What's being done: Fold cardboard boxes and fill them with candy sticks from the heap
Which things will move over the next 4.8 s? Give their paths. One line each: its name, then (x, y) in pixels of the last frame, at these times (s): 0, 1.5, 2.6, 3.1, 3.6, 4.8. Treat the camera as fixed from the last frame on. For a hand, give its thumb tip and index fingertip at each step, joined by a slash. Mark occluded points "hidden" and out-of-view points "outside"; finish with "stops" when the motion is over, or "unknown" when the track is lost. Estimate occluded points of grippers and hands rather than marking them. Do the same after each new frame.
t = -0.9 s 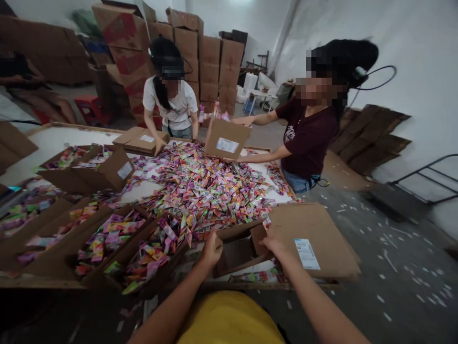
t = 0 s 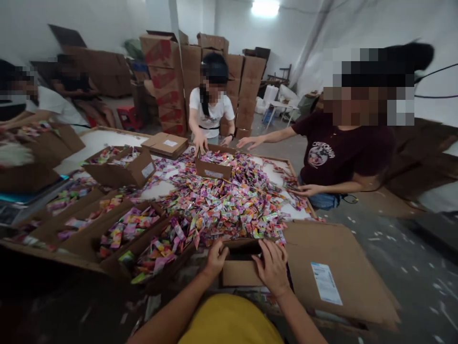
small brown cardboard box: (243, 264) hidden (235, 261) (237, 252) (236, 252) (246, 242)
bunch of colorful candy sticks: hidden hidden (225, 226) (237, 233) (234, 232) (247, 240)

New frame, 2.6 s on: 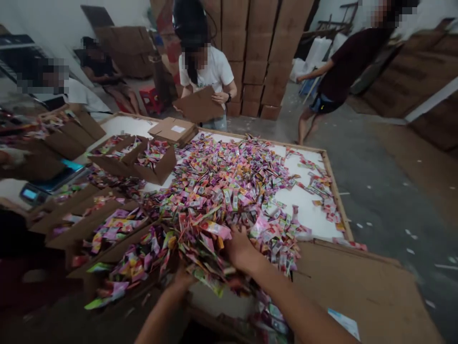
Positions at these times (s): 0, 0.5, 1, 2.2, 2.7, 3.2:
small brown cardboard box: (211, 301) (215, 290) (220, 279) (236, 269) (237, 278) hidden
bunch of colorful candy sticks: (208, 250) (222, 261) (224, 252) (237, 267) (242, 276) hidden
left hand: (204, 269)/(198, 250) (212, 267)/(216, 256) (229, 263)/(230, 257) unknown
right hand: (225, 249)/(223, 248) (239, 271)/(232, 254) (227, 278)/(229, 270) (205, 258)/(205, 257) (242, 257)/(248, 236) unknown

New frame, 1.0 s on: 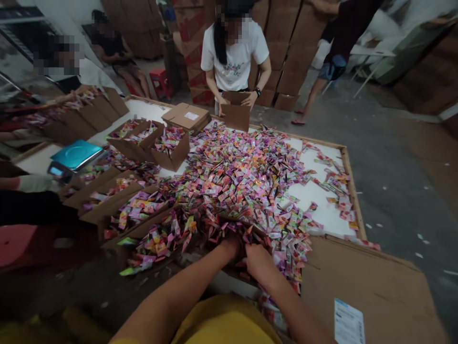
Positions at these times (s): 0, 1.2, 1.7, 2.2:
small brown cardboard box: (236, 263) (251, 256) (256, 264) hidden
bunch of colorful candy sticks: (240, 239) (252, 253) (261, 262) hidden
right hand: (243, 263)/(245, 256) (222, 243)/(221, 242) (264, 246)/(269, 226) unknown

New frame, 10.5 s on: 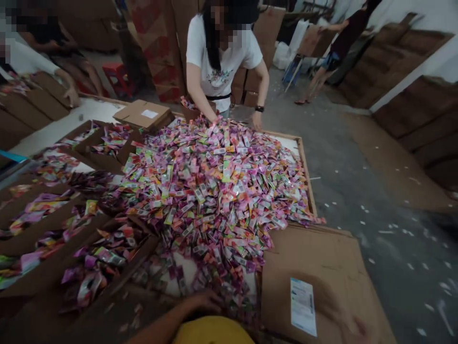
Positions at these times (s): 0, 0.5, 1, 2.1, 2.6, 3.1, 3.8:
small brown cardboard box: (315, 285) (319, 293) (290, 333) (218, 296) (206, 308) (205, 308) (215, 303)
left hand: (226, 309)/(218, 305) (261, 209)/(257, 209) (206, 250)/(199, 218) (191, 297)/(193, 259) (189, 285)/(196, 267) (181, 290)/(193, 277) (199, 308)/(207, 296)
right hand: (326, 295)/(339, 301) outside outside unknown

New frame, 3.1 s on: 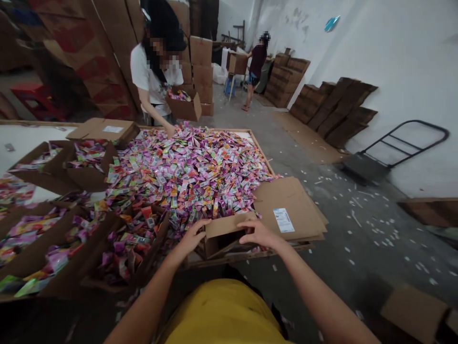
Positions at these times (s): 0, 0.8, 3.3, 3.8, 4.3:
small brown cardboard box: (228, 236) (232, 236) hidden (230, 228) (219, 219)
bunch of colorful candy sticks: hidden hidden (211, 213) (226, 215) (213, 207)
left hand: (208, 231)/(213, 223) (224, 238)/(226, 231) unknown
right hand: (239, 243)/(236, 229) (237, 237)/(237, 238) (218, 199)/(217, 197) (228, 198)/(221, 190) unknown

